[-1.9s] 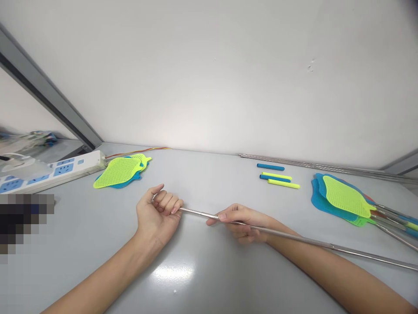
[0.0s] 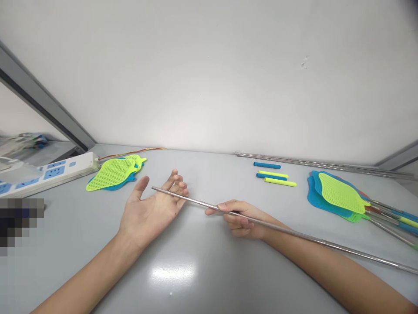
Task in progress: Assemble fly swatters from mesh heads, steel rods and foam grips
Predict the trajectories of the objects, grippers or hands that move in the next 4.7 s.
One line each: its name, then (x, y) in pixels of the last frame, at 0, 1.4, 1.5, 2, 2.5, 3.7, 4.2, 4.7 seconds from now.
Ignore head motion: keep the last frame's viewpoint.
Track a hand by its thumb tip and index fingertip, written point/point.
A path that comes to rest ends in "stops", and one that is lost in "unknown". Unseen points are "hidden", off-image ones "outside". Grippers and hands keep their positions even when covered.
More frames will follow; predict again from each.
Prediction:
telescopic steel rod: (285, 230) (287, 232) (286, 232) (290, 233) (293, 234) (291, 232) (293, 233) (299, 236)
left hand: (152, 180)/(172, 171) (142, 181)/(144, 182) (142, 181)/(145, 182) (153, 183)/(159, 185) (162, 187)/(167, 190) (185, 188)/(201, 188) (194, 192)/(211, 193) (205, 200)/(222, 199)
right hand: (221, 209)/(207, 215) (221, 210)/(207, 218) (221, 211)/(207, 218) (220, 213)/(207, 220) (219, 214)/(204, 222) (222, 205)/(209, 212) (222, 208)/(216, 214) (220, 211)/(213, 218)

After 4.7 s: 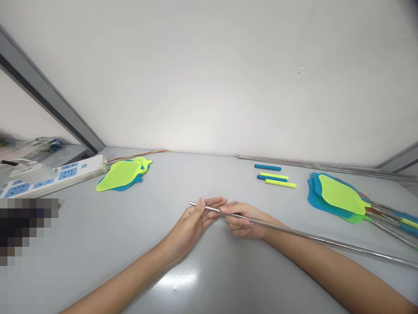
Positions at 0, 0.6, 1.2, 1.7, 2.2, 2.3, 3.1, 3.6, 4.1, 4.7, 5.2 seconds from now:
telescopic steel rod: (297, 233) (297, 232) (297, 233) (297, 233) (298, 233) (297, 232) (297, 232) (295, 231) (291, 196) (288, 199) (283, 195)
left hand: (208, 199)/(224, 199) (201, 193)/(215, 197) (197, 200)/(194, 209) (197, 204)/(190, 217) (201, 208)/(196, 220) (200, 208)/(195, 221) (204, 213)/(209, 216) (199, 206)/(190, 219) (188, 192)/(181, 206) (186, 191)/(177, 204) (189, 196)/(181, 208)
right hand: (222, 210)/(215, 217) (223, 208)/(217, 214) (223, 207)/(209, 214) (223, 210)/(209, 218) (222, 213)/(209, 222) (222, 212)/(209, 221) (221, 211)/(211, 221) (222, 209)/(206, 204) (229, 205)/(228, 194) (241, 183)/(232, 193) (245, 185)/(246, 204)

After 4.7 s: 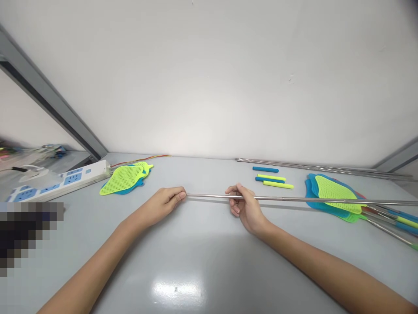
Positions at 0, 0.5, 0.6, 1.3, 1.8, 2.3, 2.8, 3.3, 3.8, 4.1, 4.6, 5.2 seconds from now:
left hand: (186, 194)/(177, 206) (189, 199)/(181, 210) (189, 198)/(182, 209) (193, 204)/(188, 214) (195, 209)/(192, 219) (195, 209)/(190, 220) (197, 210)/(191, 222) (199, 212)/(192, 224) (202, 215)/(195, 228) (203, 216)/(195, 230) (203, 212)/(192, 224) (195, 198)/(187, 210)
right hand: (239, 185)/(229, 195) (242, 187)/(243, 205) (242, 187)/(243, 204) (248, 187)/(248, 205) (251, 189)/(252, 207) (250, 189)/(251, 208) (249, 188)/(251, 209) (247, 189)/(249, 210) (245, 190)/(248, 211) (244, 190)/(248, 211) (242, 190)/(245, 212) (256, 179)/(255, 200)

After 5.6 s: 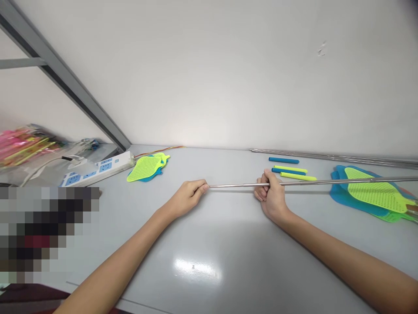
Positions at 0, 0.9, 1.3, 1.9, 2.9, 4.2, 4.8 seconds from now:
telescopic steel rod: (307, 182) (306, 182) (306, 199) (305, 197) (295, 196) stops
left hand: (207, 186)/(201, 196) (213, 197)/(208, 209) (215, 204)/(208, 215) (215, 208)/(210, 218) (215, 202)/(209, 213) (213, 194)/(210, 204) (210, 190)/(209, 198)
right hand: (265, 170)/(270, 189) (274, 172)/(276, 194) (273, 181)/(277, 206) (272, 181)/(277, 206) (262, 181)/(266, 203) (256, 184)/(261, 205) (254, 183)/(260, 206)

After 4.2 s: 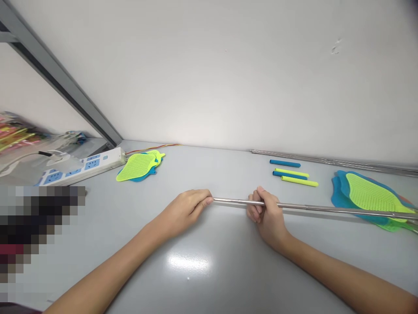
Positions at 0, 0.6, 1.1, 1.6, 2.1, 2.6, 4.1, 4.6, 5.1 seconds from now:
telescopic steel rod: (302, 207) (301, 208) (298, 208) (299, 200) (298, 202) (303, 200) (307, 214) (308, 214) (307, 206)
left hand: (211, 199)/(208, 210) (208, 195)/(206, 203) (204, 193)/(195, 205) (210, 203)/(202, 213) (212, 206)/(202, 217) (220, 214)/(210, 226) (222, 213)/(215, 227) (224, 215)/(214, 229) (223, 217)/(216, 229)
right hand: (258, 189)/(263, 212) (256, 189)/(262, 213) (255, 188)/(261, 212) (257, 189)/(264, 210) (254, 191)/(262, 216) (249, 193)/(257, 219) (244, 197)/(247, 227) (244, 198)/(248, 229) (242, 195)/(247, 229)

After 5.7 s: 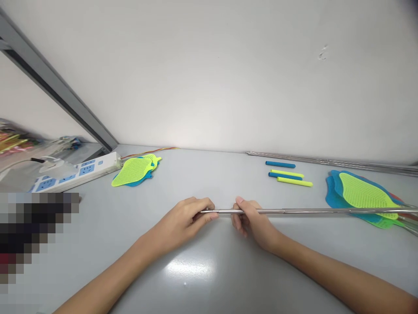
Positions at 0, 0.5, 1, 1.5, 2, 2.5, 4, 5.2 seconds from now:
telescopic steel rod: (299, 211) (299, 210) (296, 215) (296, 220) (299, 219) (297, 217) (285, 209) (297, 206)
left hand: (214, 213)/(212, 219) (213, 209)/(209, 219) (213, 211)/(204, 224) (214, 215)/(205, 228) (216, 215)/(207, 229) (216, 215)/(219, 220) (191, 187)/(191, 193) (199, 198)/(193, 208)
right hand: (236, 197)/(240, 228) (236, 196)/(239, 225) (234, 205)/(240, 231) (233, 206)/(238, 238) (231, 204)/(232, 238) (231, 202)/(230, 233) (248, 191)/(249, 216) (250, 193)/(250, 217)

